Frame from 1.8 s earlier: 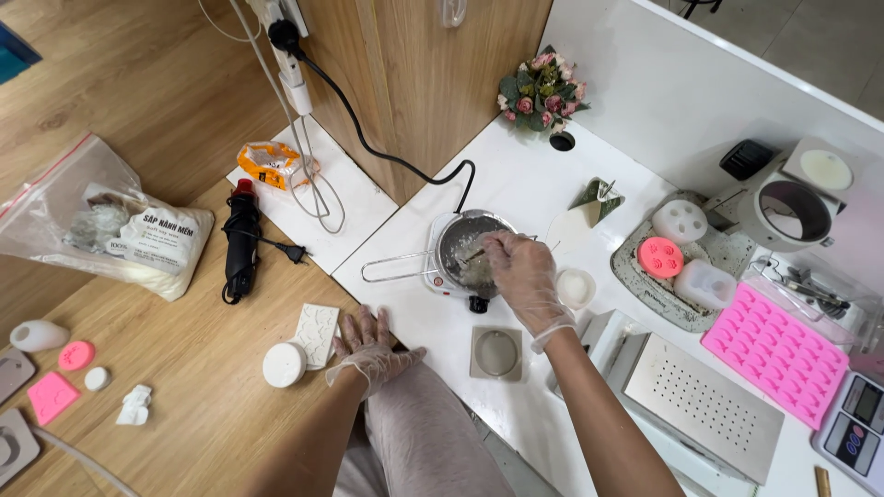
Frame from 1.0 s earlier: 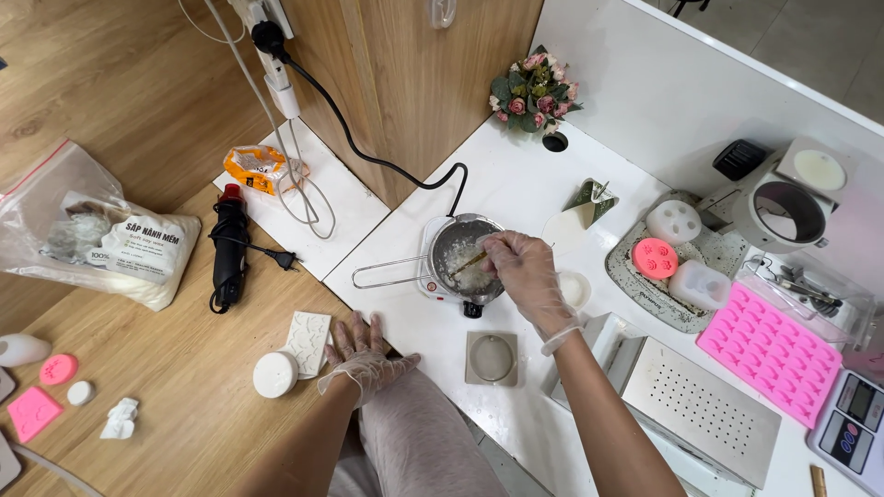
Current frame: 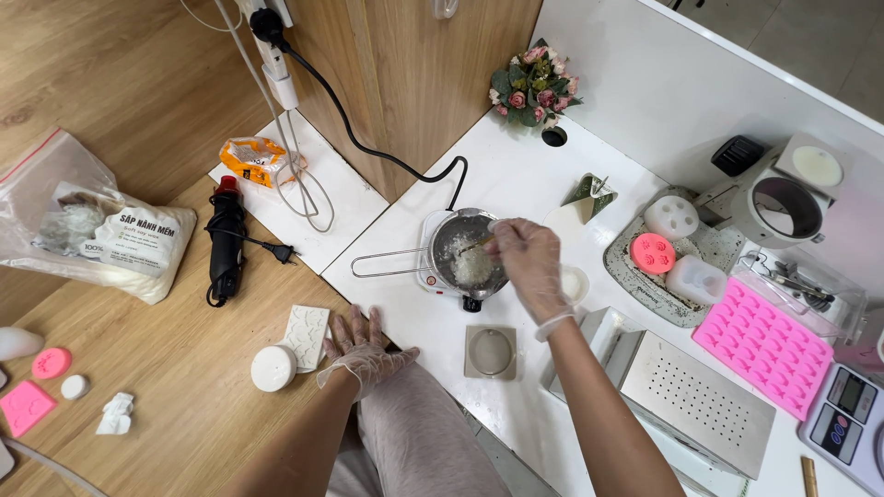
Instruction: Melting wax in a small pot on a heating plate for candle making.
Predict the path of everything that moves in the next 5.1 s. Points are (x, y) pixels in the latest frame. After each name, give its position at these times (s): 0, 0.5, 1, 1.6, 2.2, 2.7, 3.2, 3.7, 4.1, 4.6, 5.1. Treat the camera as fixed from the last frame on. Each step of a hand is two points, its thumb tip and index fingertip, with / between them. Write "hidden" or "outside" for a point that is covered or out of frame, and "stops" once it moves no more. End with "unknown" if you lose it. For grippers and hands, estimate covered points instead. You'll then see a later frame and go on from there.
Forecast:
small gold stirring spoon: (481, 243) (488, 257) (494, 254) (494, 250) (482, 245) (495, 228) (489, 266) (491, 263) (490, 265) (503, 259) (492, 265)
right hand: (497, 229)/(488, 231) (496, 240)/(489, 244) (500, 241)/(494, 241) (498, 239)/(495, 239) (485, 238)/(484, 236) (505, 245)/(493, 238) (512, 286)/(500, 275) (512, 287)/(500, 271) (509, 290)/(497, 275) (517, 279)/(507, 271) (513, 261)/(499, 256)

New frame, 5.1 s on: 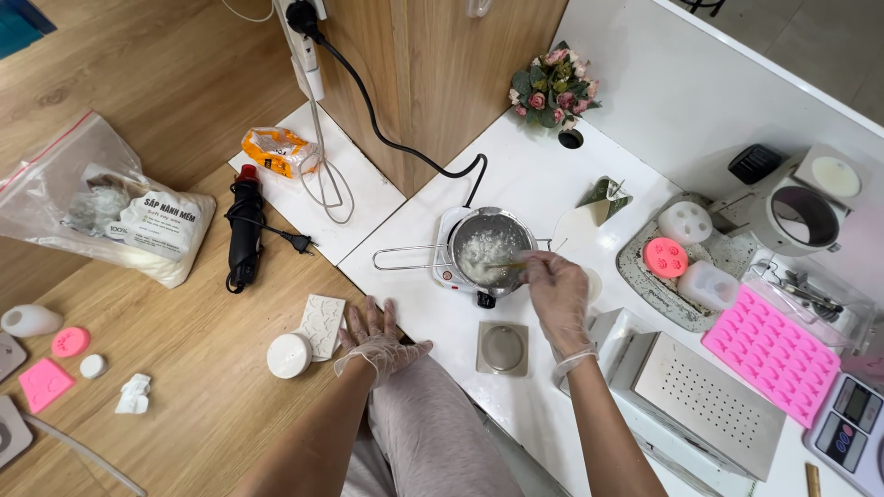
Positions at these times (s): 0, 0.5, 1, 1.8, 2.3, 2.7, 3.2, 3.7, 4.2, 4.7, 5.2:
small gold stirring spoon: (510, 265) (505, 264) (507, 261) (512, 265) (509, 267) (517, 255) (525, 250) (520, 250) (519, 243) (505, 256) (521, 247)

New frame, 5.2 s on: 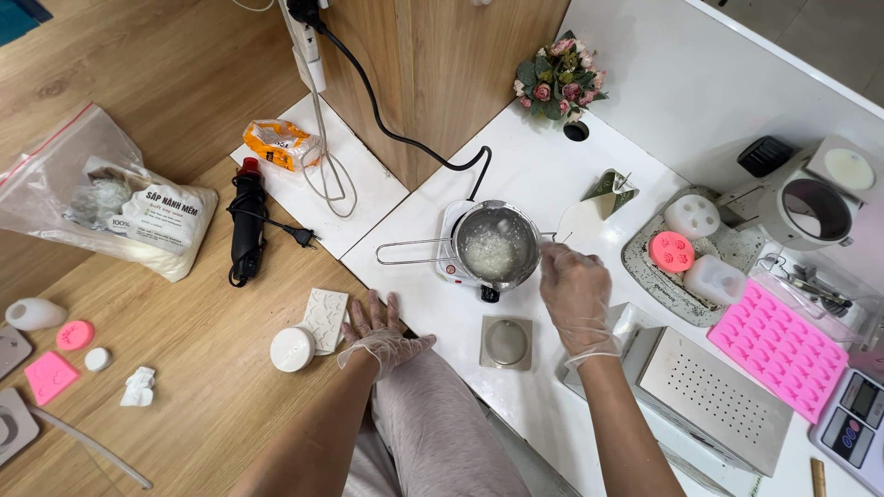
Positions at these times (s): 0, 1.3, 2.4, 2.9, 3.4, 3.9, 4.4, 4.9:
small gold stirring spoon: (526, 240) (526, 273) (529, 246) (530, 246) (529, 251) (516, 254) (511, 250) (516, 245)

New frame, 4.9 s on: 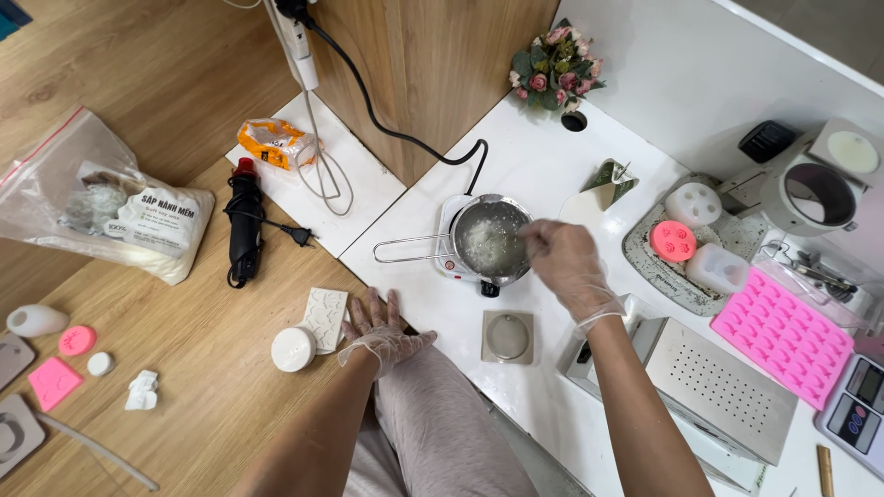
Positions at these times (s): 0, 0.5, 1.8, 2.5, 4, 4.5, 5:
small gold stirring spoon: (515, 237) (533, 230) (526, 243) (524, 240) (515, 241) (529, 244) (504, 234)
right hand: (537, 242)/(523, 238) (552, 248)/(545, 235) (540, 267)/(543, 271) (537, 264)/(536, 266) (541, 256)/(535, 251) (547, 250)/(537, 246) (527, 235)/(516, 230)

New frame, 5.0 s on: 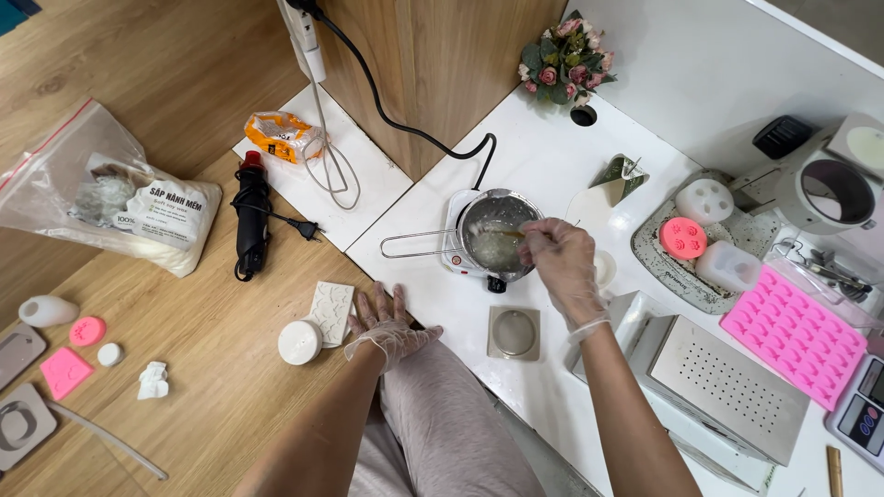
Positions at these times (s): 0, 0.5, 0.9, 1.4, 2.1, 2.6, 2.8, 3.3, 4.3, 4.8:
small gold stirring spoon: (510, 233) (508, 234) (512, 230) (516, 221) (519, 222) (530, 221) (528, 231) (508, 230) (508, 228) (502, 223)
right hand: (534, 235)/(522, 230) (533, 236)/(519, 230) (527, 232)/(513, 228) (533, 225)/(519, 221) (534, 226)/(521, 223) (548, 230)/(538, 226) (545, 234)/(535, 231) (524, 235)/(513, 229) (523, 224)/(511, 223) (519, 218)/(509, 219)

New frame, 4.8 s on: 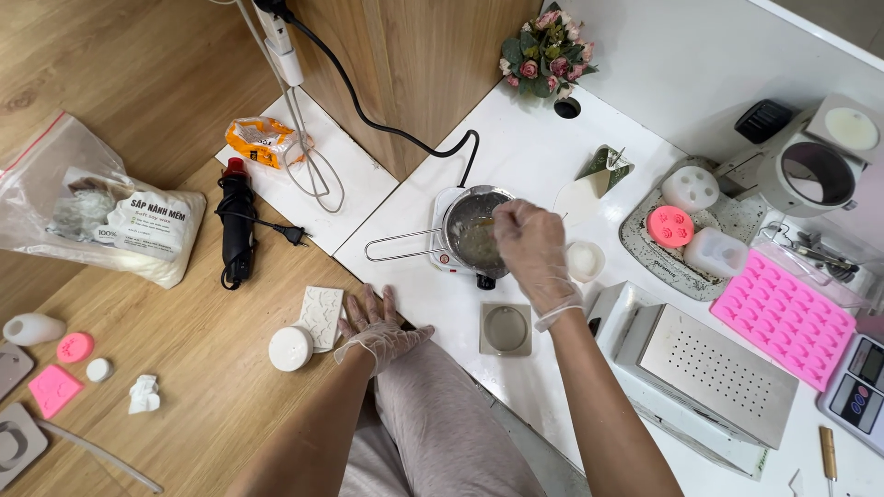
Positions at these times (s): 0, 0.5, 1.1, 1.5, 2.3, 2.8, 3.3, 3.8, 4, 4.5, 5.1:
small gold stirring spoon: (485, 222) (514, 231) (509, 227) (524, 217) (513, 245) (501, 270) (501, 270) (492, 264) (476, 255) (493, 229) (482, 231)
left hand: (434, 328)/(387, 286) (433, 327)/(387, 285) (433, 327)/(388, 286) (431, 327)/(388, 286) (434, 329)/(389, 286) (434, 328)/(390, 287) (484, 318)/(470, 308) (505, 287)/(511, 289) (464, 269)/(471, 268) (488, 195)/(481, 198) (465, 218)/(459, 226)
right hand: (503, 216)/(493, 217) (541, 209)/(530, 212) (525, 219)/(515, 221) (538, 213)/(533, 211) (530, 247)/(522, 241) (546, 325)/(562, 292) (520, 397)/(531, 365) stops

